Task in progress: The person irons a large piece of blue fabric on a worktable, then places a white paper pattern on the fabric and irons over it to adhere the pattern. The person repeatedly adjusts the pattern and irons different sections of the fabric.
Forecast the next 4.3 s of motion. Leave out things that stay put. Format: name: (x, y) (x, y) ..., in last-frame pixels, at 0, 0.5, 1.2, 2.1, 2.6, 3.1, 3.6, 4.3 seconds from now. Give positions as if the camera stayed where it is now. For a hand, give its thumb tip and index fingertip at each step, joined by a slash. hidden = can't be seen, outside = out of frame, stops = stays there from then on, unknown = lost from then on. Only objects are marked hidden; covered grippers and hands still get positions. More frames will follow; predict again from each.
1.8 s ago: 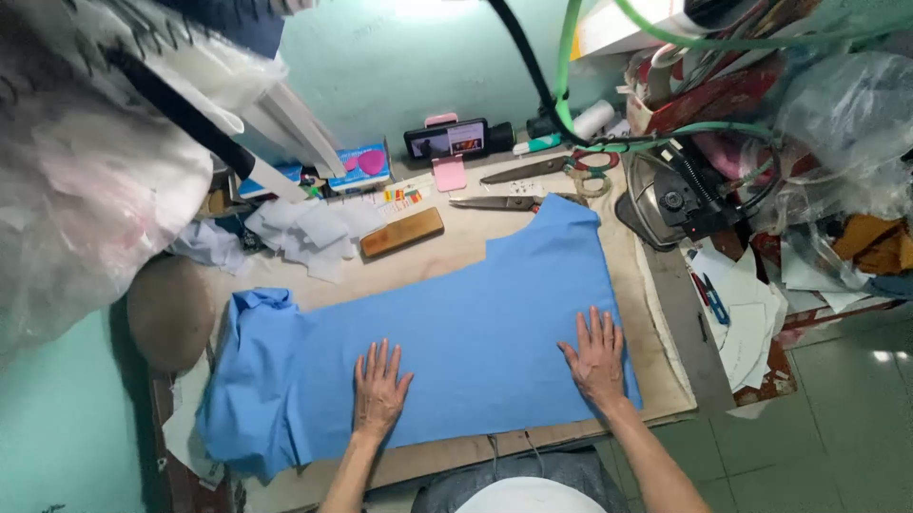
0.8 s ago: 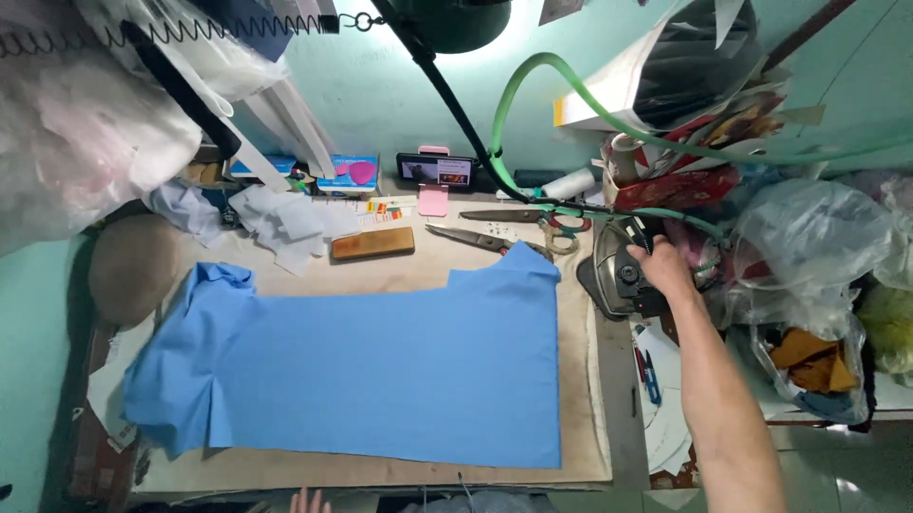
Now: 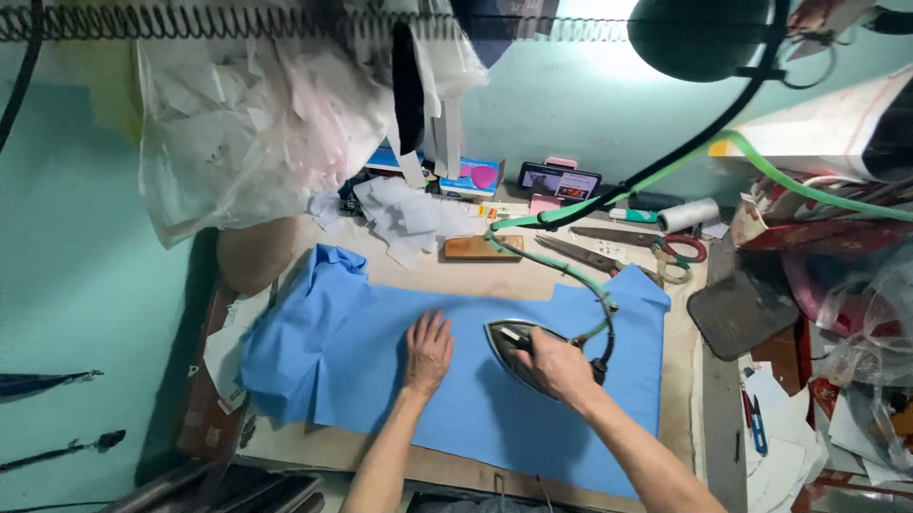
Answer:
steam iron: (539, 356) (498, 334) (628, 407) (433, 434) (649, 484) (512, 431) (455, 372) (660, 391)
left hand: (453, 336)/(450, 320) (409, 332)/(401, 316) (462, 388)/(458, 369) (359, 412)/(351, 397) (365, 415)/(357, 399) (362, 414)/(345, 396) (356, 419)/(340, 400) (365, 409)/(350, 394)
right hand: (518, 352)/(535, 349) (477, 330)/(493, 323) (605, 393)/(630, 401) (416, 460)/(426, 440) (649, 507)/(652, 493) (492, 432)/(504, 414) (430, 367)/(450, 362) (663, 362)/(667, 383)

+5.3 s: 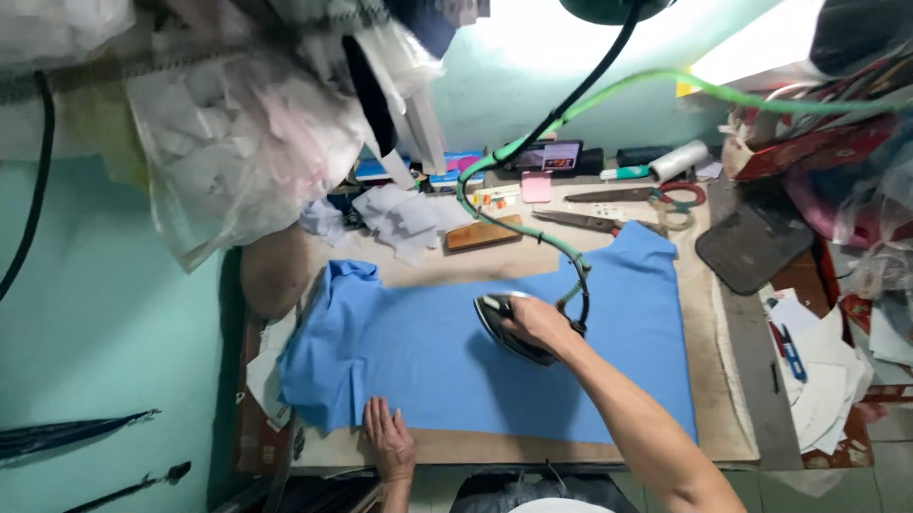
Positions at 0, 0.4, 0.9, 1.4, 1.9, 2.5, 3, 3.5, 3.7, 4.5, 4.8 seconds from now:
blue fabric: (478, 359) (471, 332) (476, 351) (491, 352) (495, 351) (492, 347) (496, 348) (490, 346) (488, 349) (500, 345) (492, 343)
steam iron: (521, 328) (482, 366) (531, 378) (698, 349) (784, 259) (778, 250) stops
left hand: (397, 411)/(384, 397) (398, 413)/(383, 398) (400, 411)/(383, 398) (365, 415)/(345, 418) (344, 398)/(344, 400) (479, 377)/(470, 361) (634, 413)/(619, 380) (645, 414)/(629, 381) (653, 417)/(639, 380) (476, 348)/(453, 327) (417, 289)/(416, 288)
right hand: (508, 323)/(503, 305) (465, 380)/(470, 363) (519, 386)/(526, 367) (687, 325)/(681, 315) (771, 226)/(806, 227) (635, 224)/(634, 220) (621, 208)/(608, 196) (625, 236)/(627, 235) (635, 222)/(623, 228) (643, 276)/(655, 249) (653, 345)/(670, 325)

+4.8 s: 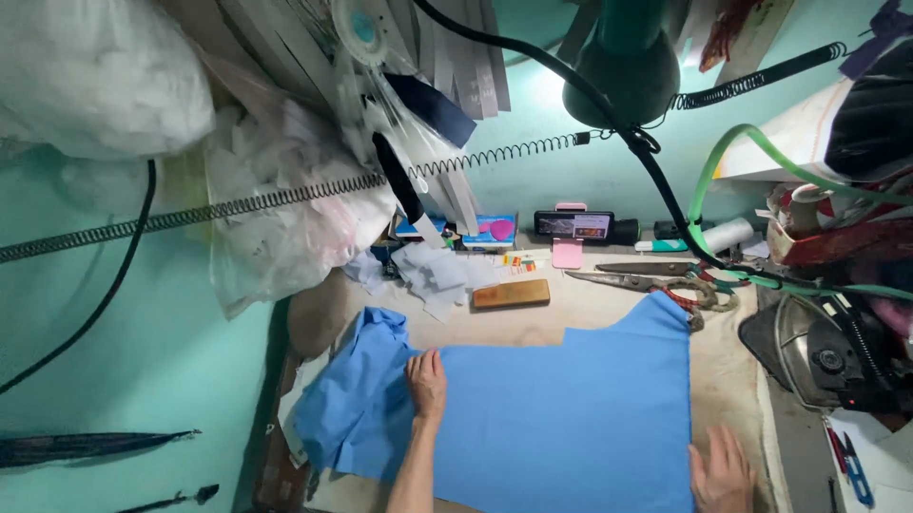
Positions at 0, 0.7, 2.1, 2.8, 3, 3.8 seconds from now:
curved white paper pattern: hidden (424, 258) (634, 483) (582, 461) (599, 457) (580, 432)
left hand: (437, 352)/(437, 350) (432, 263)/(429, 268) outside (643, 492)/(627, 463) (622, 460)/(626, 452) (511, 480)/(508, 466)
right hand: (688, 445)/(710, 424) (701, 508)/(707, 495) (690, 409)/(693, 418) (615, 467)/(611, 460) (689, 462)/(664, 483) (640, 380)/(640, 370)

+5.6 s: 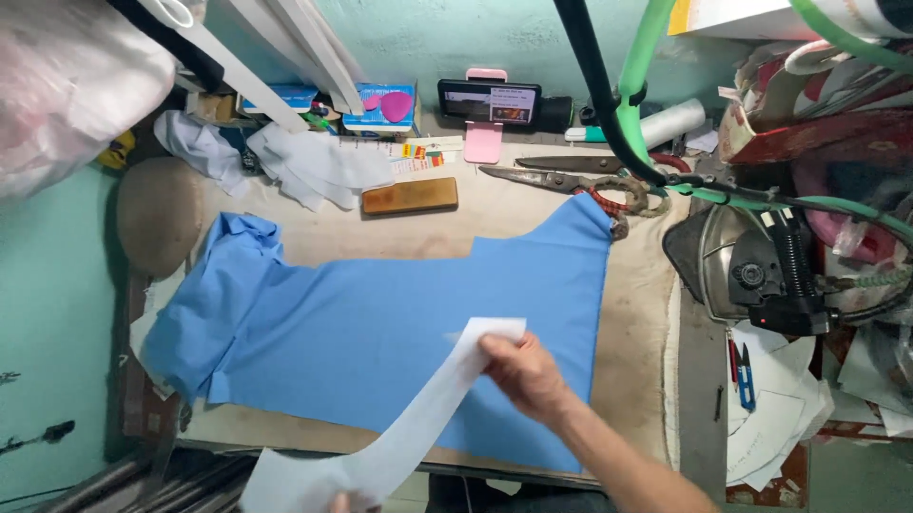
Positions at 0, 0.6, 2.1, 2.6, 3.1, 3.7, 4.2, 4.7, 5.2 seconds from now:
steam iron: (758, 271) (758, 271) (758, 271) (758, 271) (758, 271) (757, 266) (751, 266) (568, 268) (566, 258)
curved white paper pattern: (407, 435) (501, 374) (515, 361) (517, 358) (510, 365) (488, 372) (502, 381) (473, 381) (472, 387)
large shears with wrapped handles: (562, 182) (562, 182) (575, 185) (571, 157) (562, 157) stops
right hand: (485, 343)/(474, 336) (565, 298)/(573, 300) (619, 210)/(620, 211) (608, 177)/(616, 152) (611, 209)/(613, 213) (740, 252)/(773, 245) (751, 232)/(785, 216) (535, 270)/(559, 249) (544, 250)/(556, 232)

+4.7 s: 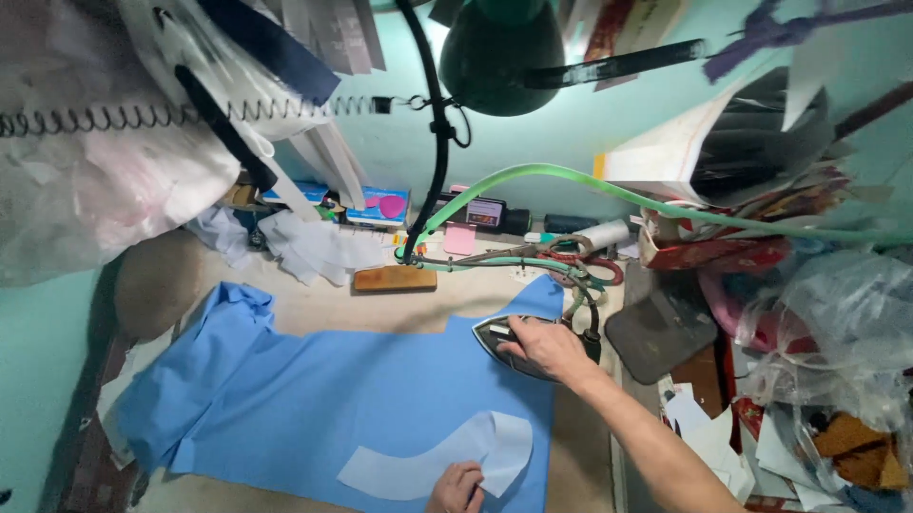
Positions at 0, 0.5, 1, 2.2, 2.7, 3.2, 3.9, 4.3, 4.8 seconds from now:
steam iron: (531, 348) (529, 339) (564, 387) (677, 335) stops
curved white paper pattern: (445, 453) (444, 459) (442, 455) (486, 429) (475, 438) (477, 439) (483, 439) stops
left hand: (483, 481)/(482, 478) (481, 483)/(481, 481) (473, 479)/(479, 468) (466, 458)/(467, 442) (424, 501)/(424, 494) (419, 500)/(421, 504) (431, 506)/(433, 511) (437, 508)/(437, 506) (359, 498)/(352, 493)
right hand: (503, 348)/(523, 331) (511, 332)/(521, 317) (546, 366)/(563, 362) (666, 305)/(701, 302) (540, 376)/(549, 377) (523, 363)/(534, 369) (531, 353)/(543, 358) (529, 349)/(541, 351) (529, 351)/(545, 343)

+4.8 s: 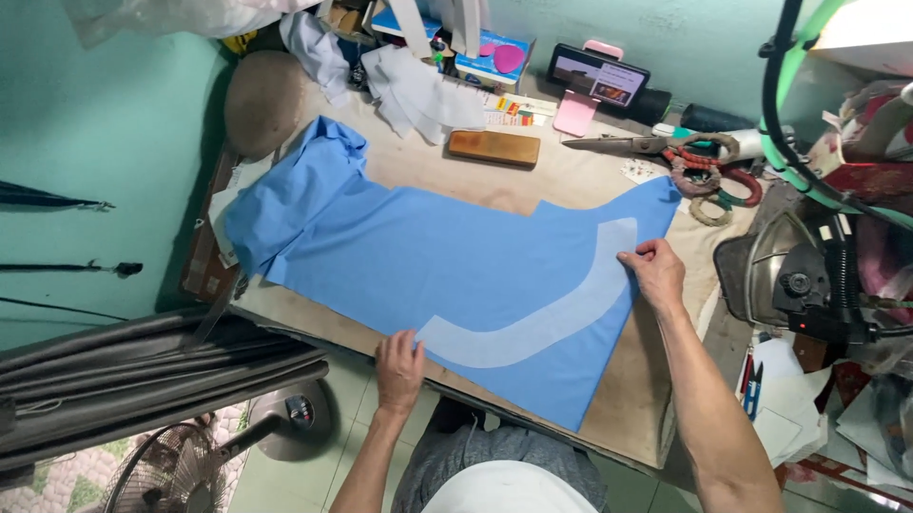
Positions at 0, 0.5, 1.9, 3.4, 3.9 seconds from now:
left hand: (423, 343)/(417, 337) (499, 401)/(491, 361) (551, 401)/(555, 351) (532, 402)/(530, 355) (489, 408)/(487, 360)
right hand: (619, 254)/(639, 251) (583, 315)/(609, 281) (591, 291)/(612, 256) (593, 318)/(603, 289) (599, 316)/(603, 292)

